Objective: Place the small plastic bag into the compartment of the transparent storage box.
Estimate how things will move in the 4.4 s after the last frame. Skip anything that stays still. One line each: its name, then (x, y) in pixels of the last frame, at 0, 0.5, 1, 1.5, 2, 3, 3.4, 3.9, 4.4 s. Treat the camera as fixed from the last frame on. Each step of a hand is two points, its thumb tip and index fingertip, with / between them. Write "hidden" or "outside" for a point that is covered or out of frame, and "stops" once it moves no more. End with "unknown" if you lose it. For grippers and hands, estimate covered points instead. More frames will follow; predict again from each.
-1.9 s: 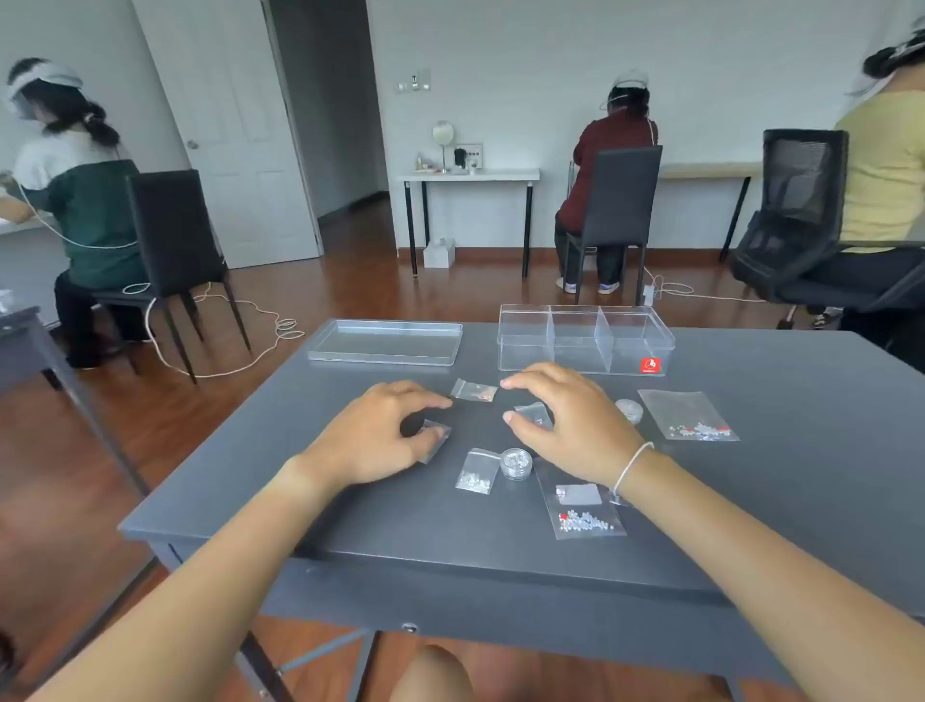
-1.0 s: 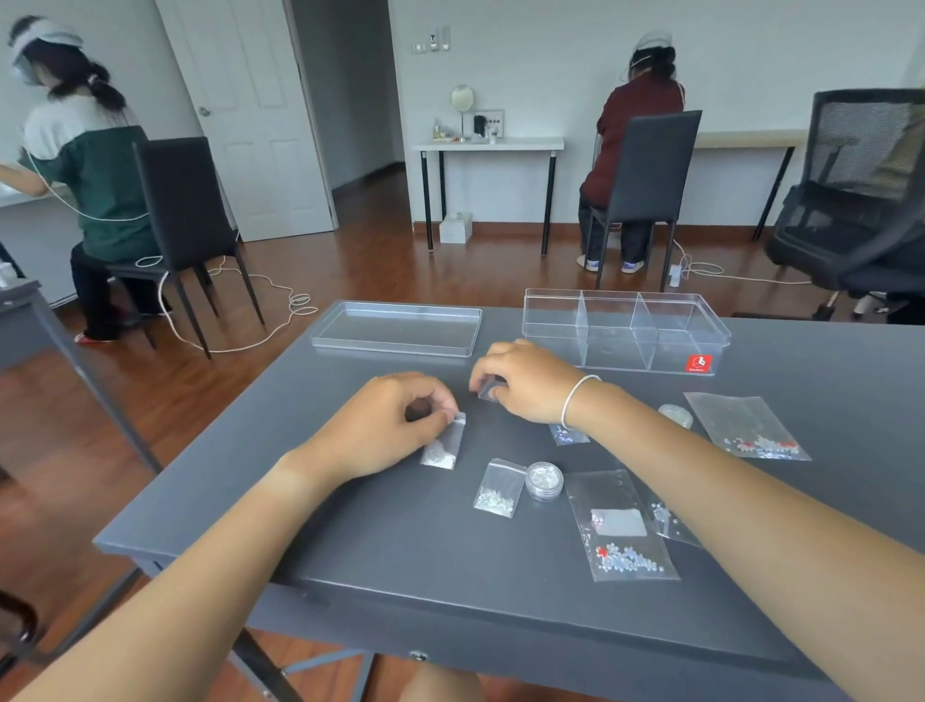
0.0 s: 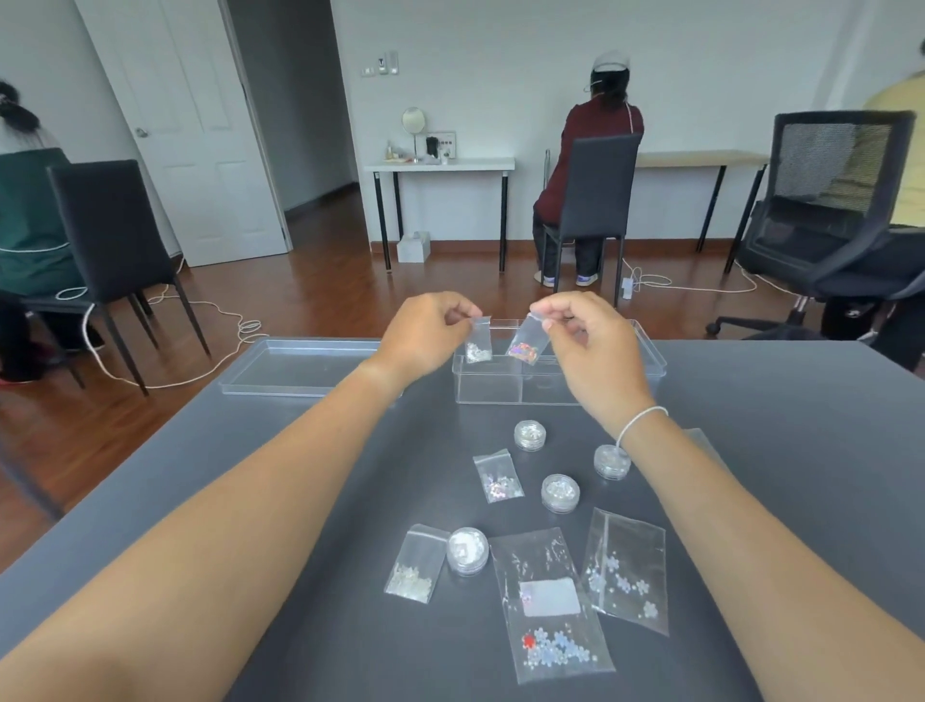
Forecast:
small bag of white beads: (478, 340) (473, 364) (470, 378) (470, 378) hidden hidden hidden hidden hidden
small bag of orange-pink beads: (529, 339) (531, 340) (511, 334) (484, 344) (481, 379) stops
small bag of cream sequins: (418, 563) (418, 563) (418, 563) (418, 563) (418, 545) (416, 488) (439, 387) (483, 341) (475, 370)
small bag of purple-silver sequins: (499, 476) (499, 476) (499, 476) (499, 476) (499, 476) (497, 471) (516, 390) (554, 369) (541, 357)
left hand: (467, 323)/(484, 322) (472, 326)/(487, 332) (451, 440)/(463, 436) (439, 544)/(453, 509) (439, 531)/(448, 512) (426, 474)/(430, 469) (446, 382)/(443, 372) (485, 324)/(497, 312) (479, 341)/(493, 350)
right hand: (552, 323)/(530, 313) (554, 322)/(534, 312) (533, 318)/(520, 311) (505, 322)/(485, 323) (496, 340)/(475, 346) (481, 465)/(476, 455) (502, 390)/(524, 371) (537, 353)/(548, 348) (552, 341)/(540, 340)

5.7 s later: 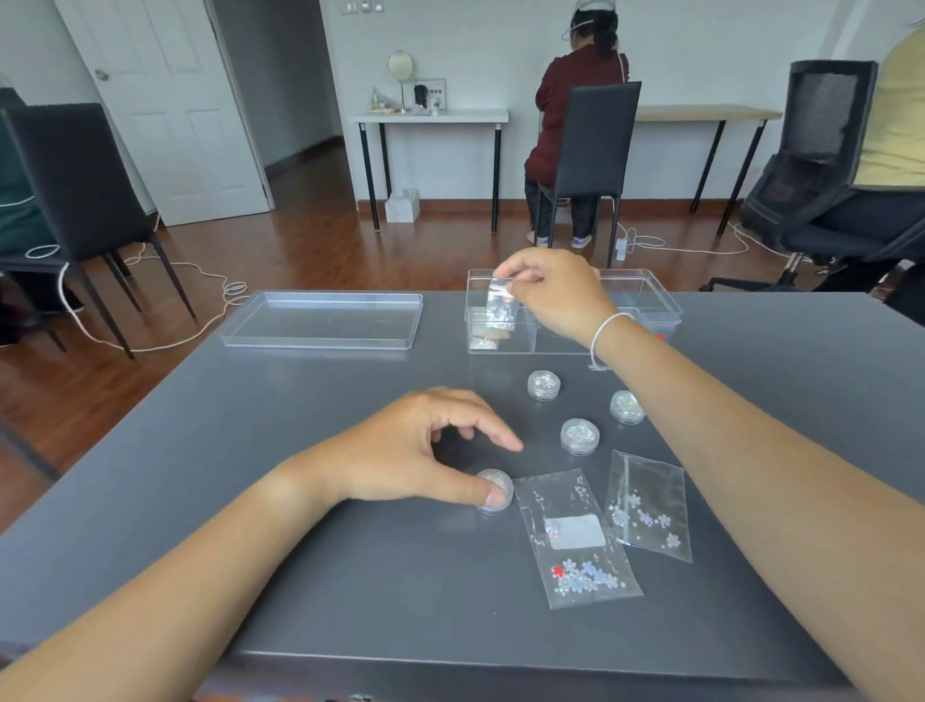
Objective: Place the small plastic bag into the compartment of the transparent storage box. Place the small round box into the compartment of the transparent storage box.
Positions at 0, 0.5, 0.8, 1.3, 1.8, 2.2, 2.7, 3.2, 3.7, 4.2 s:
small bag of purple-silver sequins: (502, 305) (507, 334) stops
small round clear box: (494, 488) (492, 479) (491, 466) (483, 440) (499, 364) (559, 274) (551, 305) stops
small round clear box: (543, 385) (543, 385) (543, 385) (543, 386) (573, 320) (630, 284) (635, 285) (635, 285) (625, 287) (568, 301)
left hand: (510, 503)/(529, 455) (498, 508)/(516, 471) (498, 487)/(512, 457) (490, 454)/(504, 430) (506, 373)/(507, 363) (570, 276)/(566, 271) (559, 307)/(554, 303) (546, 305)/(544, 298) (531, 273)/(535, 271) (484, 309)/(487, 298)
right hand: (515, 279)/(493, 282) (519, 285)/(497, 298) (534, 324)/(520, 327) (540, 400)/(530, 376) (569, 331)/(569, 317) (623, 294)/(626, 277) (628, 288)/(634, 276) (627, 290)/(633, 277) (616, 292)/(622, 280) (567, 299)/(569, 297)

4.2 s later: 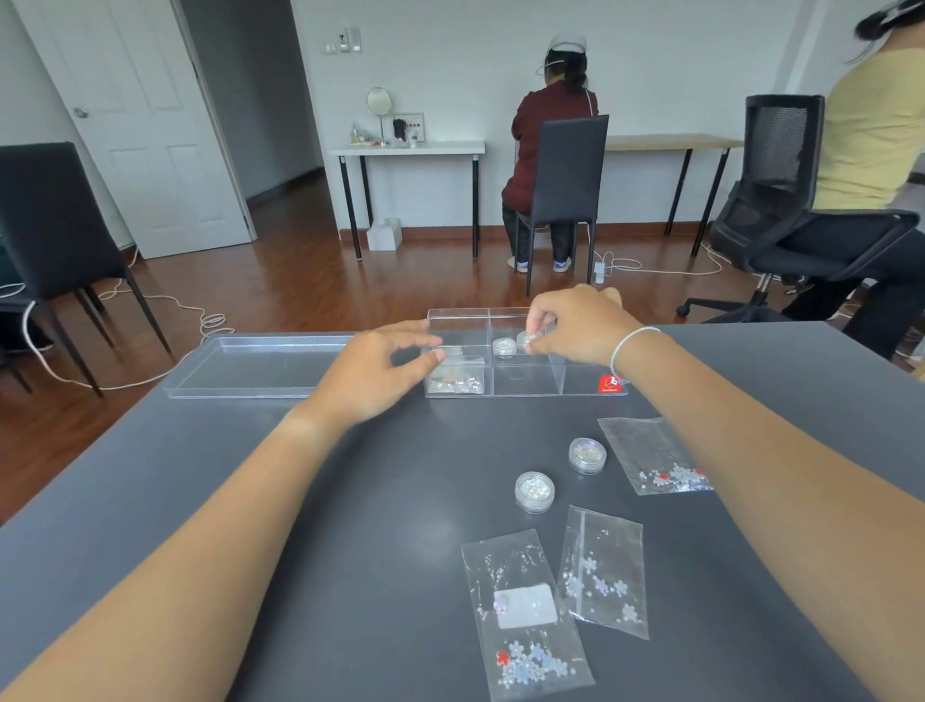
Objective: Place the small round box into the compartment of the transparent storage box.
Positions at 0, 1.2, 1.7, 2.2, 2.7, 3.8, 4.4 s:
small round clear box: (535, 491) (535, 491) (535, 492) (526, 446) (517, 340) (507, 375) (507, 375)
small round clear box: (587, 454) (587, 454) (586, 454) (585, 429) (592, 388) (577, 354) (538, 358)
left hand: (439, 353)/(445, 341) (476, 371)/(487, 342) (549, 521)/(566, 481) (533, 465)/(554, 434) (528, 345)/(531, 335) (456, 337)/(462, 318) (431, 358)/(438, 336)
right hand: (526, 339)/(528, 337) (554, 430)/(555, 414) (574, 471)/(559, 447) (570, 441)/(561, 418) (583, 400)/(572, 376) (569, 365)/(573, 347) (531, 358)/(533, 350)

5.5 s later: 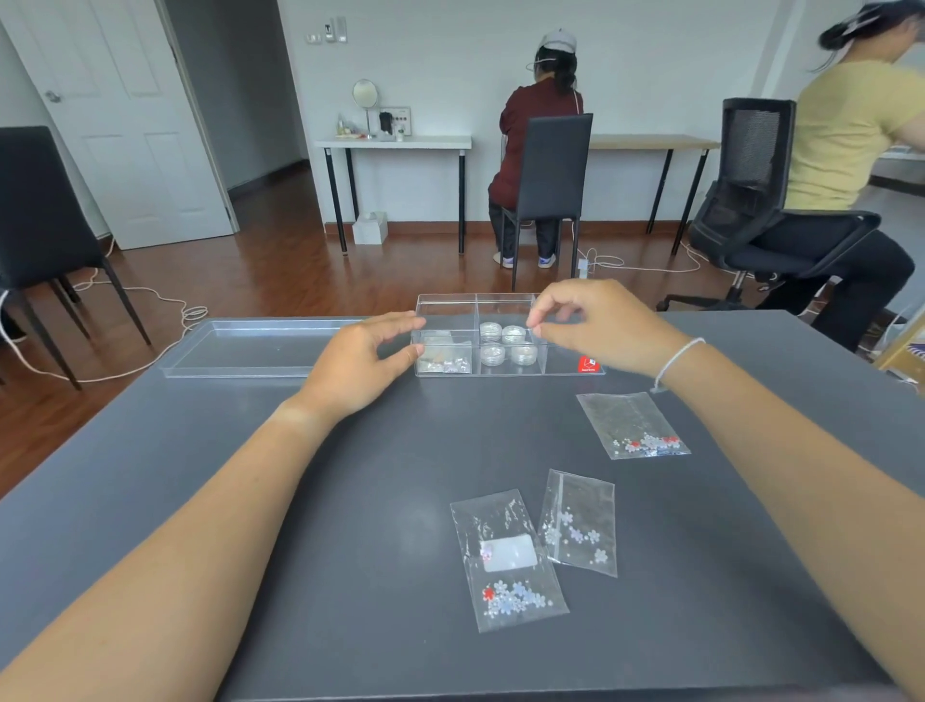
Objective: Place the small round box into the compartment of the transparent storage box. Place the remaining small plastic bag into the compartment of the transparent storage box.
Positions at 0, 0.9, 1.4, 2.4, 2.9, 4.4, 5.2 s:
white-labelled bag of flower charms: (507, 557) (507, 556) (497, 536) (482, 446) (536, 314) (568, 353) (568, 353)
clear bag of pale flower charms: (578, 521) (582, 519) (578, 509) (580, 493) (636, 348) (594, 291) (574, 345)
left hand: (421, 346)/(426, 319) (514, 564)/(515, 501) (509, 544)/(520, 482) (478, 408)/(495, 387) (522, 271)/(534, 262) (506, 276)/(513, 270) (436, 339)/(435, 310)
right hand: (533, 329)/(530, 332) (556, 523)/(553, 475) (551, 514)/(547, 469) (558, 463)/(566, 452) (635, 308)/(628, 300) (602, 258)/(590, 253) (594, 329)/(592, 335)

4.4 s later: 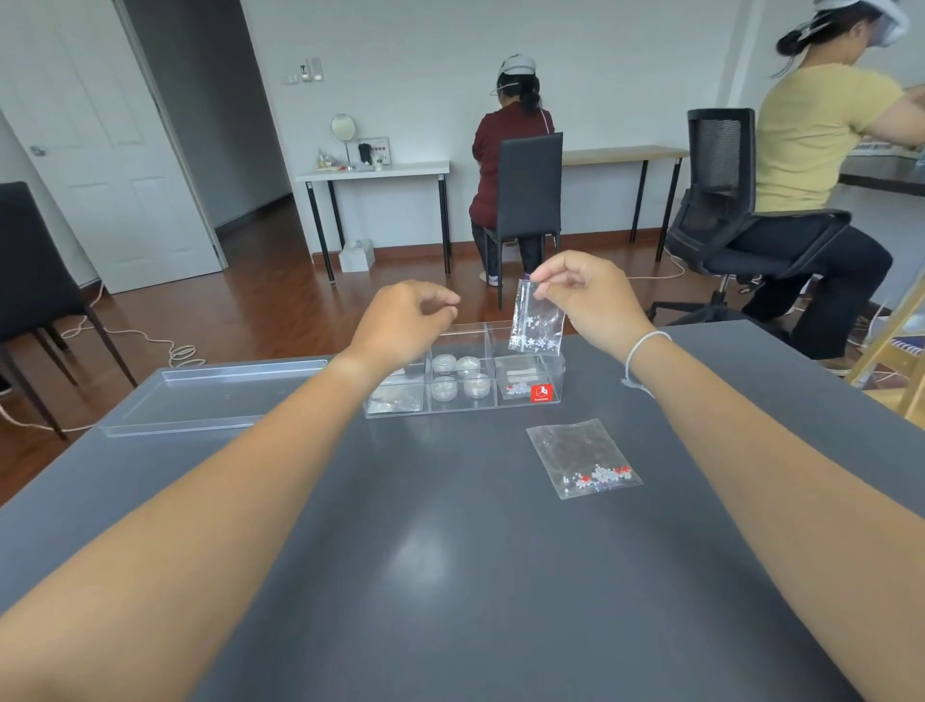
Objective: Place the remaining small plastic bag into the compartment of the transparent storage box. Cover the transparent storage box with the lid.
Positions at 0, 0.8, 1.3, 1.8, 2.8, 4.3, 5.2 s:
clear bag of pale flower charms: (538, 318) (519, 376) (519, 376) (519, 376) hidden hidden hidden
clear bag of red and blue charms: (584, 457) (584, 457) (581, 464) (572, 398) (516, 359) hidden (527, 361)
left hand: (450, 309)/(459, 301) (381, 378)/(381, 348) (376, 378)/(377, 348) (375, 378)/(376, 348) (377, 379)/(377, 350) (296, 386)/(299, 355) (110, 441)/(127, 423)
right hand: (543, 285)/(530, 281) (538, 358)/(535, 366) (546, 471)/(541, 433) (556, 378)/(553, 389) (521, 325)/(516, 314) (426, 340)/(424, 302) (271, 429)/(264, 410)

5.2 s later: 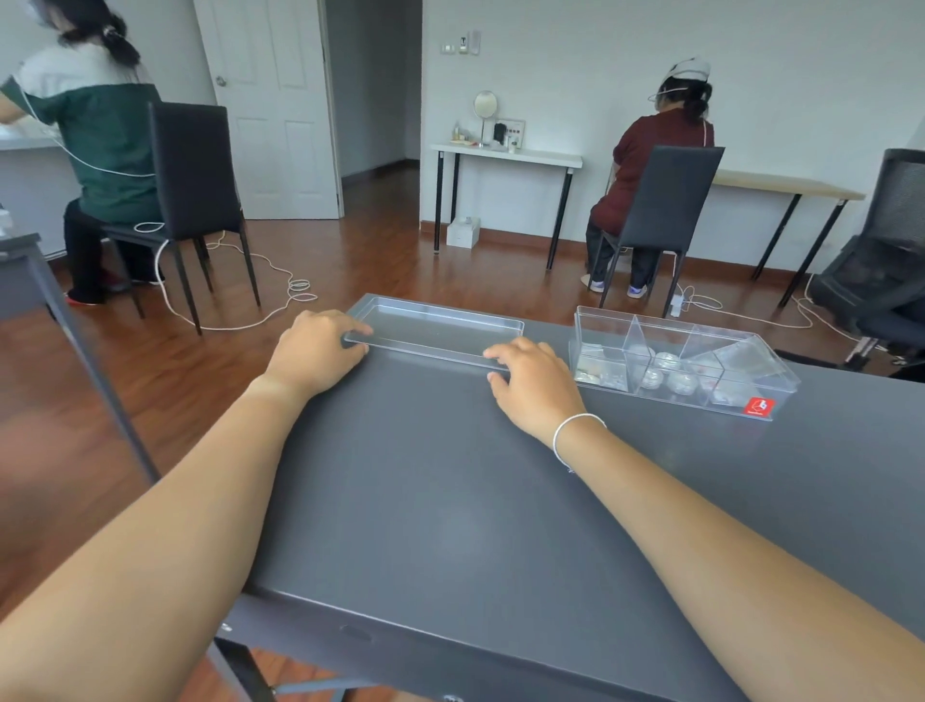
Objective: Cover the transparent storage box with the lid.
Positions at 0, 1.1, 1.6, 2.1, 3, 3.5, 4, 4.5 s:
transparent rectangular lid: (434, 333) (535, 289) (681, 281) (693, 281) (686, 305) (680, 323) (676, 333) (673, 339)
left hand: (360, 345)/(368, 334) (429, 300)/(439, 270) (571, 265)/(585, 244) (598, 259)/(596, 235) (624, 340)/(584, 264) (623, 343)/(586, 289) (624, 346)/(586, 301) (621, 348)/(587, 306)
right hand: (496, 371)/(486, 353) (673, 304)/(652, 297) (837, 284)/(846, 237) (813, 324)/(816, 296) (798, 341)/(813, 311) (782, 353)/(802, 329) (782, 354)/(797, 337) (778, 356)/(789, 343)

